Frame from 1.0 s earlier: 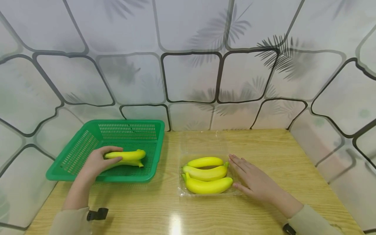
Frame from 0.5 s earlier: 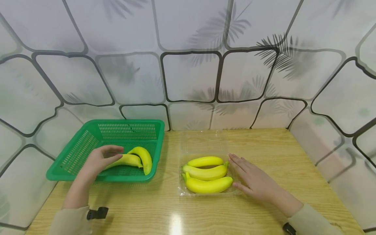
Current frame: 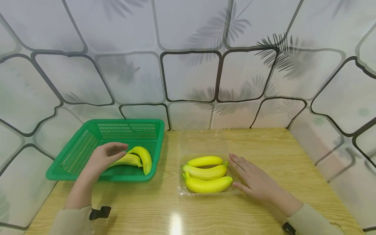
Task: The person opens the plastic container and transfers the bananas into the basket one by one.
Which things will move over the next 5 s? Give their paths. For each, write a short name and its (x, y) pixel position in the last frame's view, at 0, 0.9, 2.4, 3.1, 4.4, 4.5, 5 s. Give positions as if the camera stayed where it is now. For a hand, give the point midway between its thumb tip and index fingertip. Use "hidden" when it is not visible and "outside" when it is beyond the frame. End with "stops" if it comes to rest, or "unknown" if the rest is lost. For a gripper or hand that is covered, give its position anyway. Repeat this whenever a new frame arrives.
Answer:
left hand: (128, 149) (145, 154) (179, 163) (189, 170) (208, 181) (208, 182) (208, 186)

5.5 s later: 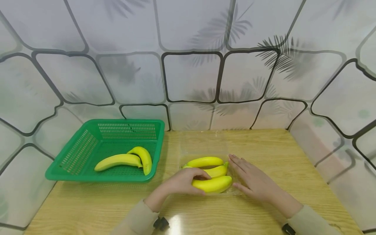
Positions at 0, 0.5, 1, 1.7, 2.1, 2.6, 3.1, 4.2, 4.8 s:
yellow banana: (209, 185) (209, 185) (209, 184) (209, 181) (208, 178) (204, 170) (195, 163) (169, 158) (159, 158)
left hand: (208, 186) (208, 185) (208, 185) (208, 182) (207, 179) (202, 172) (193, 164) (170, 158) (160, 158)

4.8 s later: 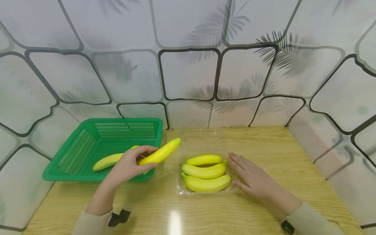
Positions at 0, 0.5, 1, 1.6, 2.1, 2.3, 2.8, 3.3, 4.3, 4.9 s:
yellow banana: (157, 157) (148, 156) (138, 155) (129, 154) (126, 155) (126, 155) (126, 156) (128, 174) stops
left hand: (158, 157) (149, 157) (139, 156) (130, 155) (129, 154) (129, 154) (128, 154) (128, 154) (134, 149) (147, 148)

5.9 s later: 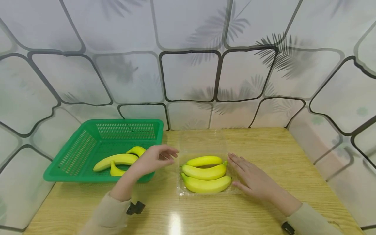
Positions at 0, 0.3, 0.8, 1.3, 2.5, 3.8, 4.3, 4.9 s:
left hand: (176, 157) (183, 159) (190, 166) (197, 174) (206, 184) stops

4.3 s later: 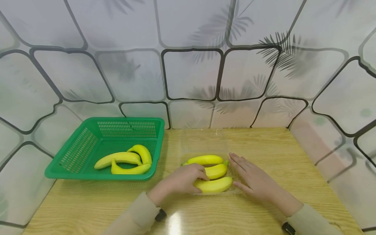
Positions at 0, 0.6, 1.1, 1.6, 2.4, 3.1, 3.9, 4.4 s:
yellow banana: (209, 186) (209, 185) (209, 185) (207, 184) (206, 178) (199, 172) (183, 162) (169, 158)
left hand: (205, 187) (205, 184) (204, 184) (203, 182) (200, 177) (193, 171) (178, 163) (166, 158)

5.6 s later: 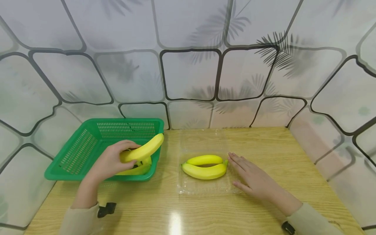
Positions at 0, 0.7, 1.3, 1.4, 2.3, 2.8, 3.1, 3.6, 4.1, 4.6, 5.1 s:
yellow banana: (139, 153) (130, 153) (125, 156) (125, 156) (131, 164) stops
left hand: (138, 155) (129, 154) (126, 156) (126, 156) (124, 155) (126, 152) (129, 152) (137, 151) (147, 150) (157, 150) (168, 151)

